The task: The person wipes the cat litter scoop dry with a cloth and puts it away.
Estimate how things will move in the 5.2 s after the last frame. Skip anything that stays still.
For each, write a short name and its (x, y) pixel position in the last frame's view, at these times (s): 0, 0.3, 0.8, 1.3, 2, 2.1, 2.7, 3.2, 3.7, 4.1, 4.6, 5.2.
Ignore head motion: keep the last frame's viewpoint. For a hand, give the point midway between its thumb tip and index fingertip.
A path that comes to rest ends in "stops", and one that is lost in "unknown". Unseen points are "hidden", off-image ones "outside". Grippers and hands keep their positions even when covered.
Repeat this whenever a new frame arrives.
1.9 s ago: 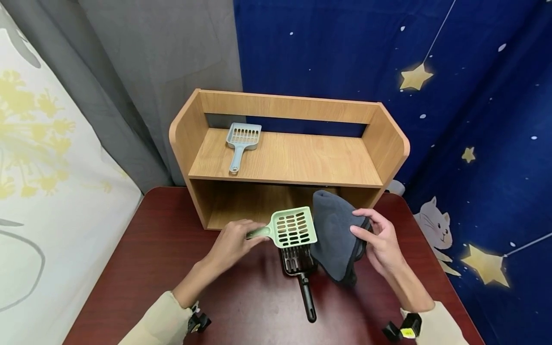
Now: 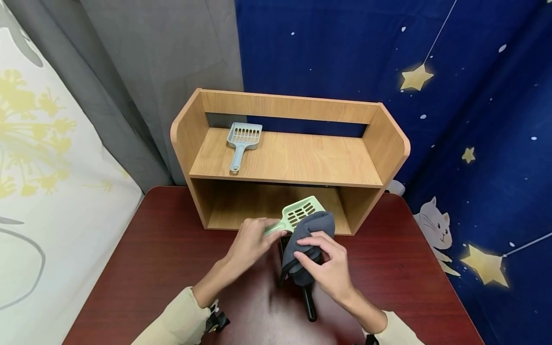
light green litter scoop: (296, 216) (294, 220) (293, 213) (293, 180) (288, 146) stops
dark grey cloth: (307, 245) (316, 244) (339, 238) (352, 237) (356, 245) (357, 246) (355, 250) stops
left hand: (279, 228) (278, 229) (269, 222) (270, 190) (272, 156) (272, 155) (274, 157) (284, 162) (285, 160) (276, 160) (277, 206) (282, 249)
right hand: (294, 248) (310, 240) (344, 231) (356, 229) (362, 233) (361, 234) (357, 237) stops

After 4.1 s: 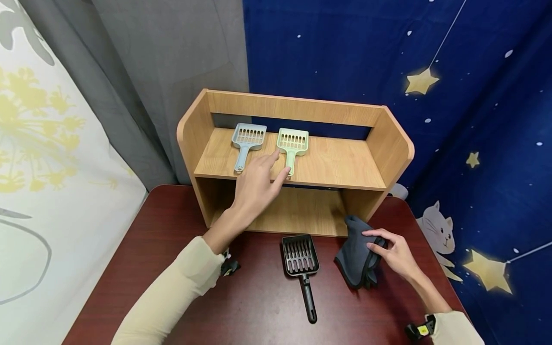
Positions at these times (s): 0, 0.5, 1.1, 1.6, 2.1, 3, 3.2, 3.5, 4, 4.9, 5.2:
black litter scoop: (303, 265) (303, 265) (303, 265) (303, 265) (304, 267) (302, 267) (303, 267) (303, 267) (299, 263) (297, 250) (300, 254)
dark grey cloth: (358, 253) (358, 253) (358, 253) (358, 254) (356, 253) (357, 243) (358, 242) (357, 239) (351, 234) (327, 222) (312, 227)
left hand: (280, 160) (280, 207) (284, 249) (293, 262) (293, 265) (284, 272) (284, 275) (284, 275) (279, 269) (272, 251) (277, 253)
right hand: (361, 240) (362, 240) (361, 240) (361, 241) (358, 240) (363, 233) (364, 231) (364, 228) (358, 223) (329, 217) (314, 220)

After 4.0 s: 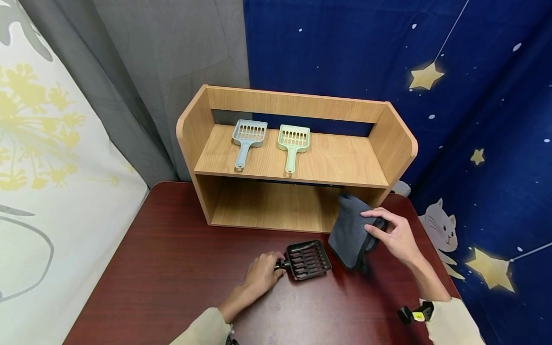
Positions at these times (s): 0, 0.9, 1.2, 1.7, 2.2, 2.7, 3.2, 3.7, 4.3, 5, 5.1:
black litter scoop: (299, 262) (296, 248) (300, 252) (300, 252) (306, 252) (299, 250) (289, 239) (292, 242) (290, 241) stops
dark grey cloth: (353, 232) (328, 220) (313, 225) (309, 224) (310, 223) (322, 226) (335, 226) (320, 238) stops
left hand: (280, 267) (273, 249) (278, 251) (277, 251) (283, 251) (277, 250) (265, 241) (275, 243) (281, 245) stops
right hand: (359, 221) (330, 215) (315, 218) (313, 220) (312, 219) (322, 221) (339, 213) (304, 221) (297, 230) (290, 225) (293, 226)

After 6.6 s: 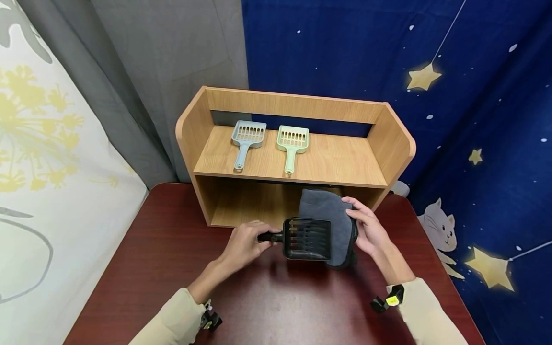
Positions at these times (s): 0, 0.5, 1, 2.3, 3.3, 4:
black litter scoop: (298, 239) (314, 244) (297, 239) (302, 239) (281, 223) (281, 220)
dark grey cloth: (330, 223) (306, 216) (321, 220) (310, 214) (333, 227) (304, 237)
left hand: (272, 238) (289, 240) (271, 237) (277, 236) (257, 231) (266, 234)
right hand: (339, 205) (320, 207) (333, 210) (325, 210) (341, 218) (295, 243)

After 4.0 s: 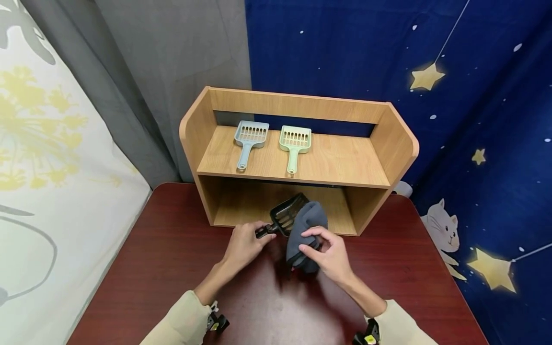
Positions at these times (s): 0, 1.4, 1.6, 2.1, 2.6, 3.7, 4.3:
black litter scoop: (284, 219) (282, 223) (284, 226) (272, 216) (258, 205) (249, 198) (248, 196)
dark grey cloth: (306, 237) (315, 234) (324, 233) (350, 237) (384, 246) (359, 249) (354, 253)
left hand: (268, 233) (267, 237) (267, 241) (253, 231) (241, 219) (241, 212) (241, 211)
right hand: (298, 243) (312, 230) (327, 224) (358, 230) (394, 241) (352, 256) (333, 262)

